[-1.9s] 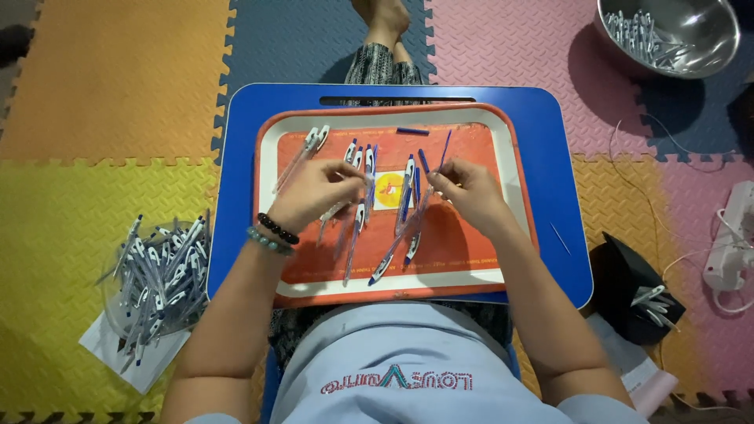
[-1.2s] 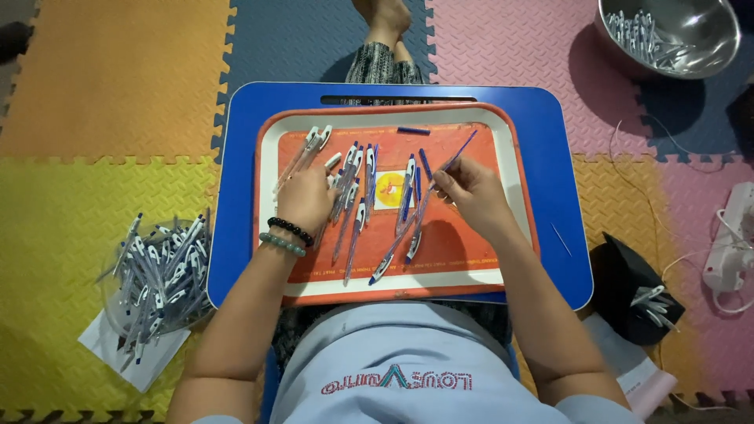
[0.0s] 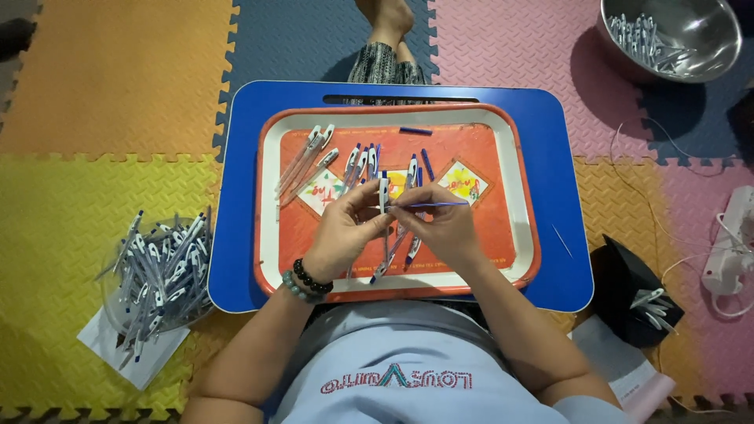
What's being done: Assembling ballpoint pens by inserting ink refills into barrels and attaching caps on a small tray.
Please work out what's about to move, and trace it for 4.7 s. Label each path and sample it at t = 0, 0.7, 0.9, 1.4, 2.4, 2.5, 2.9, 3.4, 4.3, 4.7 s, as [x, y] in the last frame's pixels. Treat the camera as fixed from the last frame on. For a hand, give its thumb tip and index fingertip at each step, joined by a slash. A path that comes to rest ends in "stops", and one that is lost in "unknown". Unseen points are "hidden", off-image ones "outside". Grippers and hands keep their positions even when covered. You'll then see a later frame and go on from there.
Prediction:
thin blue ink refill: [431, 205] [417, 215] [423, 188] [435, 178] [424, 180] [426, 180] [411, 197] [484, 147] [442, 184] [438, 194]
clear pen with white clip: [385, 212] [382, 210] [381, 211] [394, 244] [368, 261] [361, 251] [354, 228] [293, 155] [280, 161] [280, 161]
left hand: [390, 216]/[380, 180] [388, 209]/[374, 177] [385, 214]/[377, 182] [397, 249]/[404, 218] [394, 228]/[407, 216] [389, 222]/[402, 217] [375, 206]/[387, 203] [318, 170]/[310, 160] [386, 204]/[378, 174] [397, 209]/[389, 180]
right hand: [394, 213]/[400, 201] [390, 204]/[397, 182] [407, 212]/[427, 152] [448, 154]/[439, 162] [425, 173]/[416, 185] [427, 174]/[418, 185] [418, 180]/[410, 193] [477, 151]/[469, 158] [400, 192]/[406, 184] [395, 198]/[404, 191]

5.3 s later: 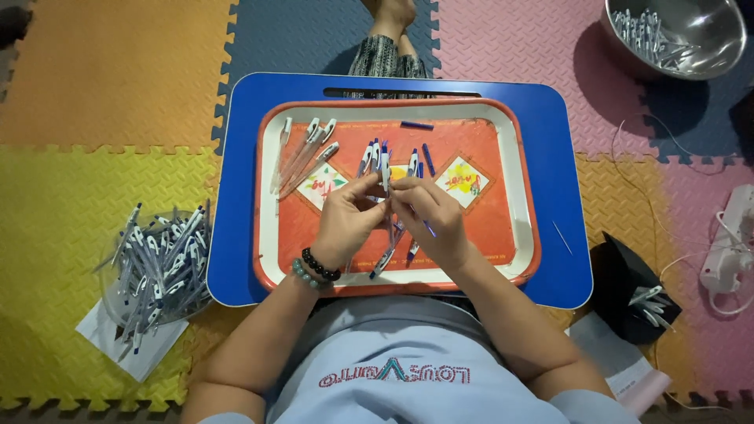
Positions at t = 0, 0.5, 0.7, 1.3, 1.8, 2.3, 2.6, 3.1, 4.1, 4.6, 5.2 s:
thin blue ink refill: [418, 219] [420, 186] [419, 200] [417, 206] hidden hidden hidden hidden hidden [429, 195] [431, 223]
clear pen with white clip: [388, 196] [397, 210] [402, 216] [397, 219] [367, 204] [374, 202] [363, 200] [354, 198] [348, 194] [381, 218] [383, 218]
left hand: [393, 202]/[385, 173] [399, 225]/[398, 193] [401, 232]/[403, 199] [396, 229]/[399, 198] [373, 208]/[371, 178] [377, 208]/[374, 178] [365, 206]/[360, 177] [354, 204]/[349, 177] [358, 191]/[349, 173] [385, 220]/[382, 188] [390, 220]/[381, 192]
right hand: [389, 193]/[395, 196] [422, 181]/[429, 153] [415, 173]/[417, 178] [415, 166]/[412, 178] [426, 200]/[430, 193] [420, 202]/[426, 198] [418, 191]/[420, 185] [394, 163]/[404, 165] [397, 237]/[393, 233] [395, 215]/[399, 203] [391, 217]/[396, 210]

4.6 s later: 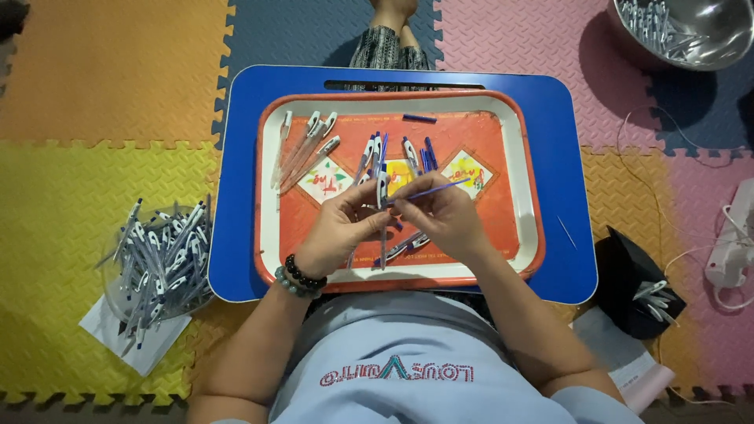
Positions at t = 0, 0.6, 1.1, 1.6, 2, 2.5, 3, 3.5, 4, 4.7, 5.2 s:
thin blue ink refill: [431, 190] [434, 217] [413, 232] [400, 188] [447, 147] [435, 161] [424, 174] [483, 140] [460, 161] [438, 180] [439, 196]
clear pen with white clip: [383, 212] [384, 212] [382, 206] [386, 220] [383, 244] [363, 242] [346, 247] [319, 167] [312, 172] stops
clear pen with white clip: hidden hidden hidden hidden hidden hidden hidden hidden [364, 170] [391, 204] [389, 200]
left hand: [387, 215]/[383, 182] [392, 215]/[383, 186] [387, 210]/[376, 179] [394, 222]/[385, 193] [390, 245]/[394, 213] [381, 207]/[388, 201] [372, 213]/[385, 206] [327, 172]/[318, 157] [365, 171]/[355, 172] [390, 209]/[393, 182] [390, 208]/[392, 182]
right hand: [397, 209]/[401, 197] [393, 212]/[398, 204] [384, 206]/[390, 213] [401, 179]/[406, 173] [455, 131]/[449, 138] [395, 185]/[388, 207] [430, 166]/[417, 175] [474, 145]/[459, 155] [437, 177]/[437, 175] [403, 195]/[407, 185] [398, 197]/[408, 190]

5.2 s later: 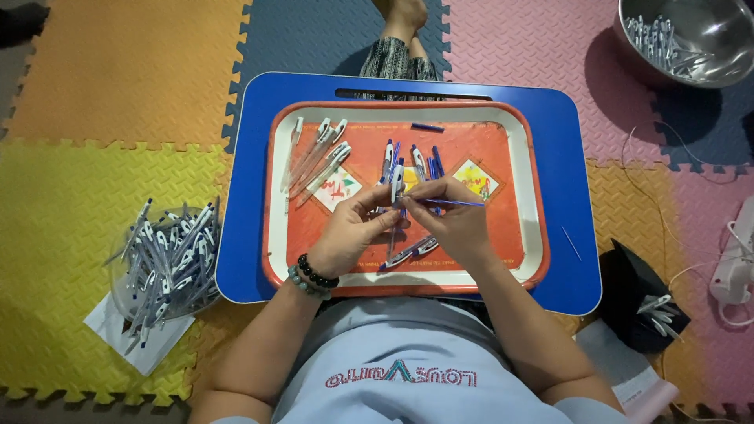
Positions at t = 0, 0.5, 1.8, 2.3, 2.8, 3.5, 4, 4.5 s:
thin blue ink refill: [445, 201] [435, 216] [422, 193] [424, 192] [426, 191] [506, 153] [469, 173] [444, 190]
clear pen with white clip: [396, 205] [396, 203] [383, 234] [370, 251] [366, 263] [328, 170] [325, 181] [325, 181]
clear pen with white clip: hidden hidden hidden hidden hidden hidden [375, 199] [390, 208]
left hand: [396, 212]/[398, 187] [397, 212]/[394, 187] [383, 240]/[389, 199] [389, 223]/[398, 216] [387, 230]/[398, 224] [347, 193]/[339, 181] [367, 200]/[374, 187] [390, 212]/[393, 193]
right hand: [405, 202]/[415, 196] [400, 198]/[408, 202] [431, 174]/[428, 177] [409, 193]/[392, 203] [434, 175]/[421, 180] [500, 145]/[490, 147] [431, 190]/[438, 181] [400, 203]/[408, 193]

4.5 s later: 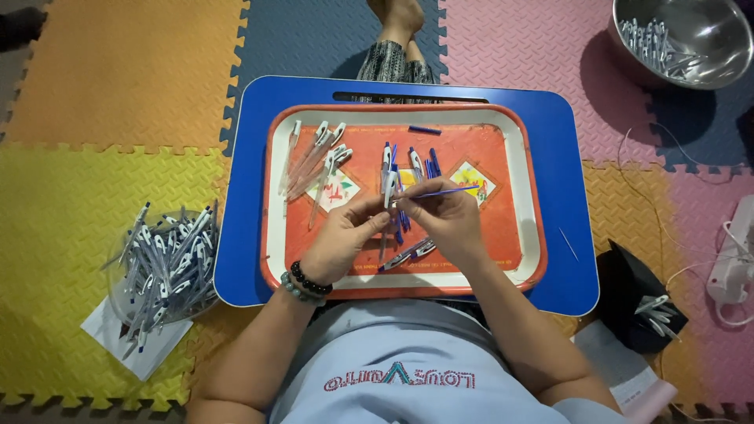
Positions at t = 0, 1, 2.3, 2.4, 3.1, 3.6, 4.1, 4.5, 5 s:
thin blue ink refill: [442, 192] [424, 178] [426, 200] [425, 206] [416, 243] [413, 232] [409, 219] hidden hidden
clear pen with white clip: [388, 210] [379, 206] [372, 236] [368, 240] [326, 202] [333, 203] stops
clear pen with white clip: [361, 235] [361, 235] [361, 235] [361, 235] [361, 235] [367, 217] [382, 216] stops
left hand: [387, 214]/[391, 195] [382, 208]/[381, 190] [374, 228]/[379, 194] [376, 224]/[384, 201] [331, 201]/[328, 177] [366, 225]/[362, 210] [381, 219]/[385, 198] [384, 220]/[383, 198] [378, 213]/[375, 193]
right hand: [398, 205]/[405, 195] [398, 208]/[417, 159] [423, 184]/[414, 179] [412, 194]/[395, 191] [462, 179]/[467, 167] [409, 230]/[407, 223] [400, 213]/[396, 207] [395, 217]/[397, 208] [393, 210]/[394, 203]

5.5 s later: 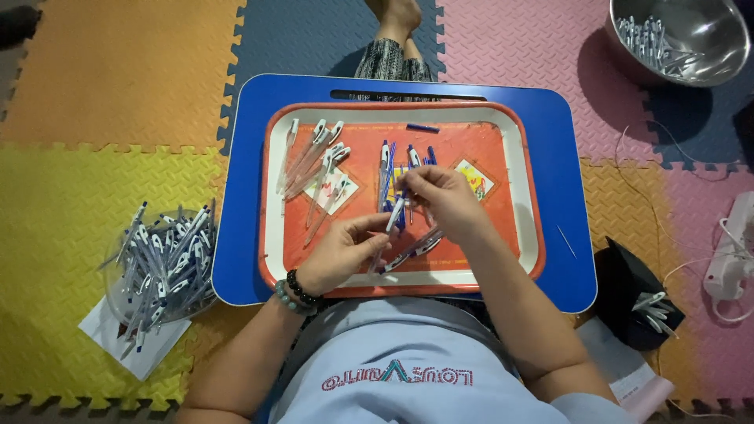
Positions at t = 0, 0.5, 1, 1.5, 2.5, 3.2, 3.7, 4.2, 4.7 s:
thin blue ink refill: hidden [421, 170] [436, 170] [449, 170] [452, 175] [429, 209] [428, 209] [422, 221] [421, 188]
clear pen with white clip: [390, 228] [379, 250] [366, 241] [342, 224] [316, 207] stops
clear pen with white clip: [383, 175] [383, 175] [383, 175] [383, 175] [394, 198] [387, 207] [383, 206] [385, 208] [372, 208]
left hand: [385, 235]/[387, 213] [375, 246]/[388, 226] [378, 217]/[383, 203] [349, 215]/[354, 195] [390, 205]/[394, 185] [388, 214]/[388, 193] [385, 211]/[385, 192] [388, 214]/[385, 194] [373, 214]/[373, 193]
right hand: [405, 174]/[401, 182] [432, 154]/[422, 155] [404, 190]/[382, 210] [458, 161]/[448, 167] [419, 186]/[423, 180] [389, 204]/[400, 200] [386, 200]/[397, 198] [387, 205]/[395, 207] [402, 215]/[420, 161]

